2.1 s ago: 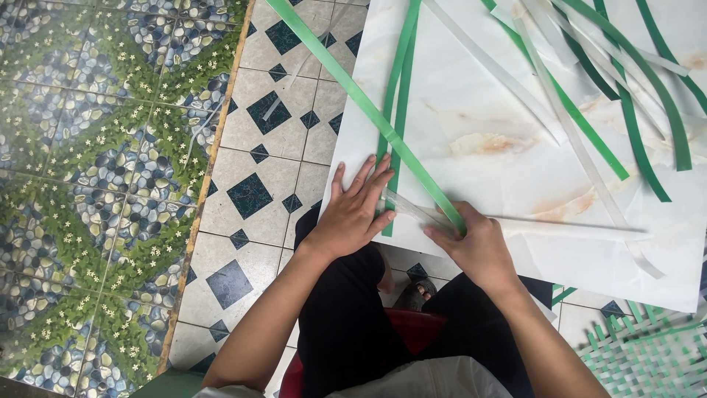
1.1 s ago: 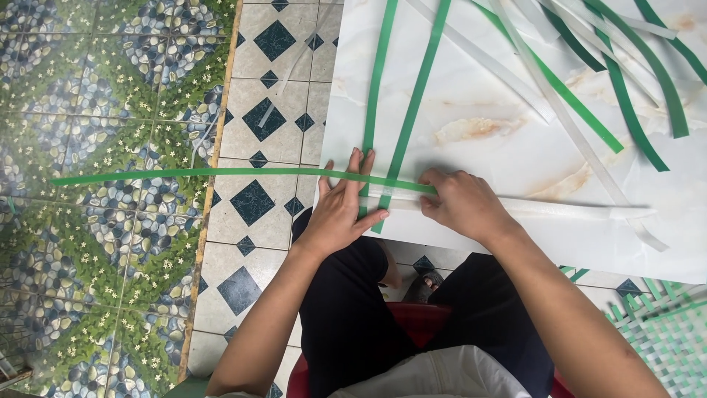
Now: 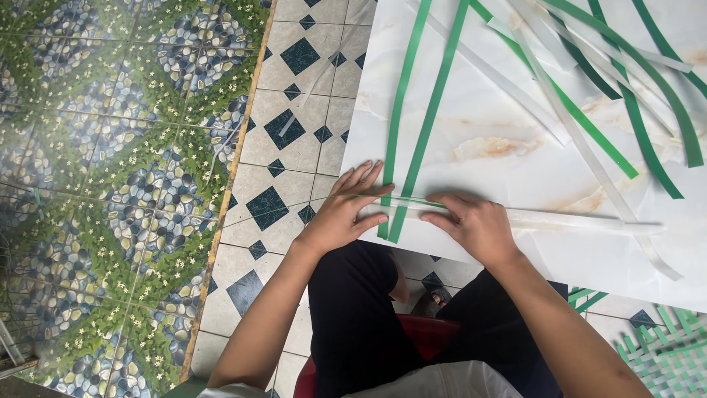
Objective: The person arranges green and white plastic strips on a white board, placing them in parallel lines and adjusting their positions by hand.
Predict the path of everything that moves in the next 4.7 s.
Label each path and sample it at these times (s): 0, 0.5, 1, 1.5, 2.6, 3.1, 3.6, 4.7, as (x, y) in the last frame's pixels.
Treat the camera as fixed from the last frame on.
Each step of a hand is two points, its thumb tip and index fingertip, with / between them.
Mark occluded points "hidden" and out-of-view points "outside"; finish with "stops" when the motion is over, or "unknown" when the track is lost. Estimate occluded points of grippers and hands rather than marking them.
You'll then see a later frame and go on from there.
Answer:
light green plastic strip: (309, 200) (309, 197) (320, 199) (331, 208) (315, 207) (309, 193) (299, 198) (309, 166)
dark green plastic strip: (399, 97) (398, 96) (401, 91) (408, 94) (431, 91) (390, 87) (396, 86) (387, 109)
dark green plastic strip: (433, 102) (436, 100) (436, 100) (436, 100) (408, 96) (407, 92) (396, 96) (394, 114)
translucent white plastic strip: (517, 217) (515, 210) (513, 209) (508, 206) (504, 210) (502, 211) (502, 214) (498, 215)
translucent white plastic strip: (525, 224) (523, 224) (520, 226) (517, 219) (513, 222) (512, 224) (510, 227) (507, 228)
left hand: (388, 219)/(396, 187) (374, 211)/(392, 183) (368, 207)/(392, 180) (391, 221)/(396, 181) (376, 217)/(395, 184) (386, 219)/(389, 183) (385, 219)/(398, 186) (396, 230)/(396, 191)
right hand: (428, 214)/(430, 199) (431, 209)/(434, 192) (423, 213)/(422, 194) (426, 211)/(422, 196) (401, 225)/(409, 179) (396, 226)/(402, 175) (393, 222)/(397, 176) (424, 191)/(413, 172)

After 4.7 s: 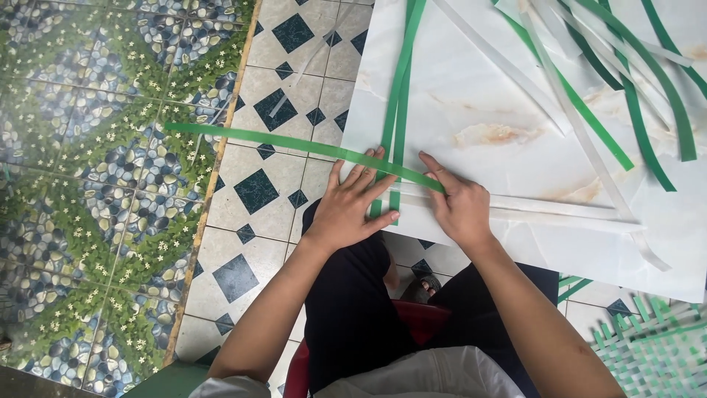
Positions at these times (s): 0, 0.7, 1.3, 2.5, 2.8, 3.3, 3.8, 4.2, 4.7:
light green plastic strip: (309, 146) (334, 175) (318, 163) (404, 36) (538, 58) (473, 56) (464, 57) (465, 56) (459, 61)
dark green plastic strip: (394, 88) (402, 81) (404, 74) (406, 62) (404, 70) (401, 78) stops
dark green plastic strip: (403, 94) (409, 87) (415, 80) (407, 72) (406, 80) (411, 85) (406, 84) stops
translucent white plastic strip: (503, 202) (509, 201) (521, 199) (511, 195) stops
translucent white plastic strip: (511, 216) (520, 216) (538, 213) (525, 209) stops
right hand: (428, 176)/(418, 156) (420, 188)/(414, 174) (406, 205)/(404, 173) (472, 175)/(459, 176) (464, 153)/(457, 151) (423, 160)/(422, 152) (421, 160)/(419, 153) (421, 156)/(420, 145) (425, 162)/(424, 156)

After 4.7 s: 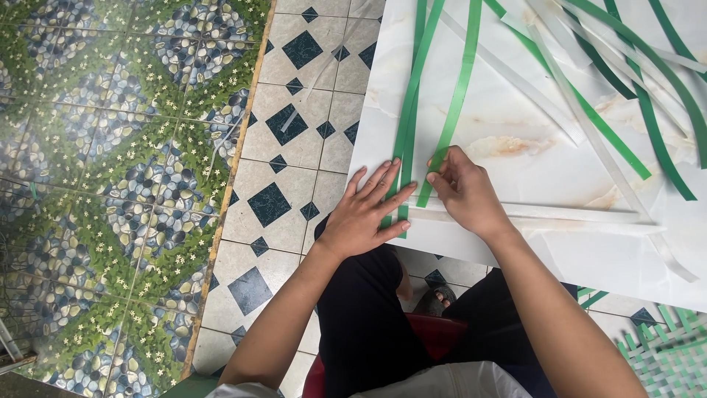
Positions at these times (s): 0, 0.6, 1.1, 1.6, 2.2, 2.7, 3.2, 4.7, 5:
light green plastic strip: (464, 77) (510, 98) (542, 102) (577, 117) (436, 97) (429, 101) (423, 109) (431, 111) (435, 113)
translucent white plastic strip: (515, 210) (511, 209) (534, 201) (509, 199) (518, 202) (523, 201) (521, 221) (524, 222) (527, 222)
translucent white plastic strip: (527, 224) (527, 224) (527, 224) (527, 224) (527, 224) (548, 249) (535, 241) (545, 243) (554, 245)
left hand: (411, 224)/(419, 186) (414, 232)/(419, 187) (413, 227)/(419, 187) (416, 223)/(420, 185) (416, 223)/(421, 184) (417, 225)/(418, 178) (416, 230)/(409, 176) (392, 220)/(399, 187) (393, 221)/(395, 179)
right hand: (434, 176)/(433, 170) (439, 186)/(443, 180) (476, 188)/(481, 183) (505, 206)/(509, 201) (427, 209)/(433, 205) (422, 215)/(423, 181) (433, 227)/(432, 201) (429, 228)/(434, 206) (435, 230)/(430, 210)

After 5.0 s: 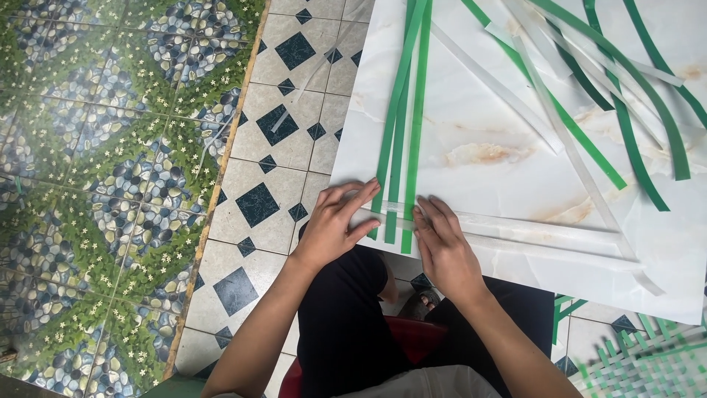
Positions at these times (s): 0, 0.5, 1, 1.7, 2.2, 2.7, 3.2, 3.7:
dark green plastic strip: (393, 105) (391, 101) (385, 99) (402, 110) (394, 110) (395, 107) (401, 108) (407, 99)
translucent white plastic strip: (508, 247) (518, 252) (519, 251) (494, 262) (493, 267) (505, 267) (519, 276) (532, 293)
left hand: (376, 223)/(378, 181) (372, 213)/(374, 175) (375, 216)/(387, 199) (388, 235)/(386, 204) (375, 232)/(385, 206) (378, 235)/(389, 207) (384, 236)/(388, 205) (385, 237)/(387, 207)
right hand: (417, 232)/(412, 212) (424, 230)/(413, 207) (426, 229)/(415, 209) (407, 235)/(410, 212) (401, 236)/(406, 210) (397, 232)/(403, 205) (398, 233)/(400, 206) (393, 230)/(398, 198)

